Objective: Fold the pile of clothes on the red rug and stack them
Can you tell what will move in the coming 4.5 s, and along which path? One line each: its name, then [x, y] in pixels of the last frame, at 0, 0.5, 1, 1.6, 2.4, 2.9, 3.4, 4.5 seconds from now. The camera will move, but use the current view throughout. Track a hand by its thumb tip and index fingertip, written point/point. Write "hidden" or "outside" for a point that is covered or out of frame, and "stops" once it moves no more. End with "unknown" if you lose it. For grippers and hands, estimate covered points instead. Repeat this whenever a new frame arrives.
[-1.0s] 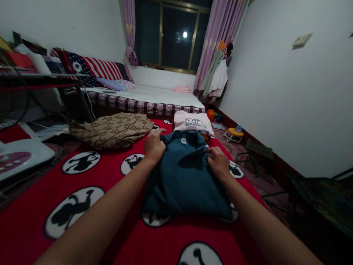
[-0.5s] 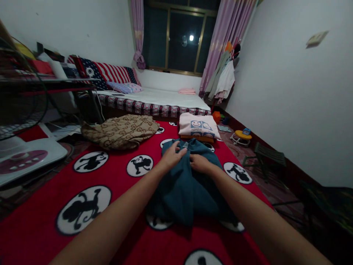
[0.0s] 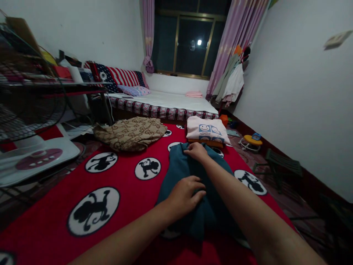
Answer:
left hand: [203, 190]/[206, 184] [192, 177]/[191, 165] [185, 168]/[187, 159] [183, 170]/[191, 157] [187, 171]/[190, 170] [188, 214]/[195, 217] [192, 205]/[191, 186] [202, 205]/[204, 197]

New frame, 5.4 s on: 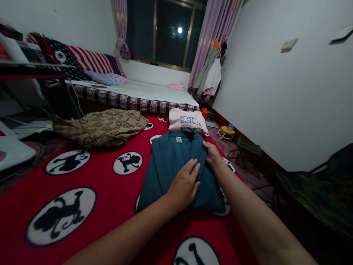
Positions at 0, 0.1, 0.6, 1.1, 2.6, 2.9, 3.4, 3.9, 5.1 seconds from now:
teal blazer: [181, 168] [180, 169] [180, 170] [180, 176] [183, 164] [184, 164] [181, 165] stops
left hand: [197, 183]/[202, 166] [200, 188]/[203, 172] [203, 185]/[203, 176] [165, 149]/[163, 141] [176, 199]/[174, 197] [178, 192]/[178, 199] [174, 197]/[169, 198] [182, 194]/[184, 188] [196, 192]/[195, 172]
right hand: [198, 142]/[198, 144] [197, 143]/[199, 144] [194, 148]/[195, 145] [193, 149]/[191, 144] [180, 200]/[184, 199] [184, 192]/[184, 198] [190, 188]/[185, 175] [186, 186]/[188, 190] [193, 164]/[191, 154]

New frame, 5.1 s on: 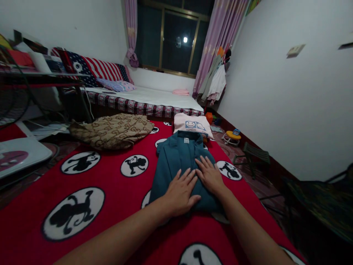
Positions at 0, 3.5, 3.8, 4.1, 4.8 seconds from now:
teal blazer: [185, 168] hidden [194, 123] stops
left hand: [201, 197]/[200, 176] [169, 175]/[175, 176] [169, 175]/[175, 177] [169, 175]/[175, 176] [170, 172]/[174, 174]

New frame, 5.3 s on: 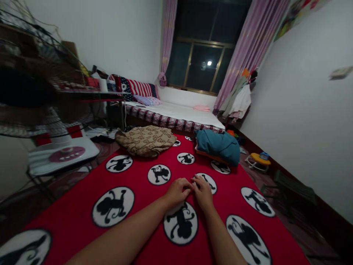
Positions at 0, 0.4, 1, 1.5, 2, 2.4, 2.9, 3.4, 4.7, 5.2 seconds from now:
beige patterned jacket with red-green stripe: [146, 140] [146, 140] [154, 138] [174, 179] [171, 186] [174, 187] [174, 193] [190, 206] [184, 207] [159, 210]
left hand: [189, 191]/[194, 191] [160, 154]/[159, 145] [150, 135]/[145, 133] [146, 246]/[166, 232] [148, 169]/[145, 155] [171, 201]/[179, 183] [151, 212]/[154, 187] [130, 188]/[125, 195] [142, 198]/[147, 195] unknown
right hand: [193, 183]/[189, 179] [193, 183]/[190, 182] [194, 181]/[190, 181] [248, 182]/[229, 175] [203, 204]/[200, 196] [181, 196]/[187, 162] [197, 184]/[192, 181] [269, 183]/[263, 175] [196, 224]/[178, 207] [186, 173]/[197, 162]

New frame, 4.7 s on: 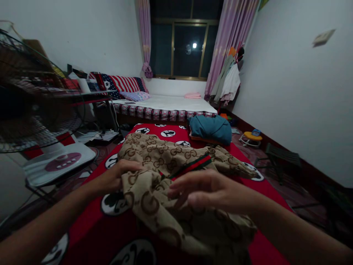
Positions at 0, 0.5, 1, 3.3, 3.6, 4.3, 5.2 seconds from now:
beige patterned jacket with red-green stripe: [182, 184] [162, 193] [167, 188] [170, 182] [173, 180] [166, 180] [166, 181]
right hand: [187, 190]/[173, 182] [183, 158]/[192, 147] [187, 161]/[186, 159] [245, 153]/[243, 154] [224, 150]/[221, 146] [196, 173]/[193, 165] [197, 173]/[194, 165]

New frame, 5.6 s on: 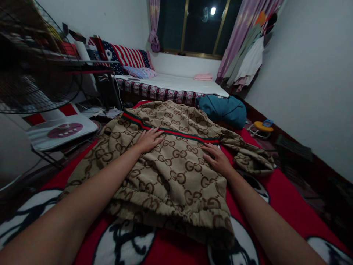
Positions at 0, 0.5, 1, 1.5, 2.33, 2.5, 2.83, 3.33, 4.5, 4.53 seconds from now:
beige patterned jacket with red-green stripe: [168, 158] [165, 156] [170, 160] [170, 159] [168, 164] [164, 167] [171, 163] [174, 160] [167, 161] [167, 161]
left hand: [162, 138]/[163, 132] [163, 138]/[163, 131] [164, 144]/[162, 134] [158, 152]/[160, 140] [110, 139]/[126, 132] [103, 155]/[116, 153] [165, 132]/[165, 128] [173, 137]/[174, 131] [163, 133]/[166, 127] [163, 133]/[167, 128]
right hand: [203, 155]/[200, 148] [211, 218]/[204, 208] [216, 153]/[220, 149] [210, 145]/[211, 138] [215, 138]/[214, 129] [214, 154]/[210, 149] [215, 121]/[212, 122] [195, 131]/[197, 129] [175, 145]/[175, 137] [173, 146]/[174, 137]

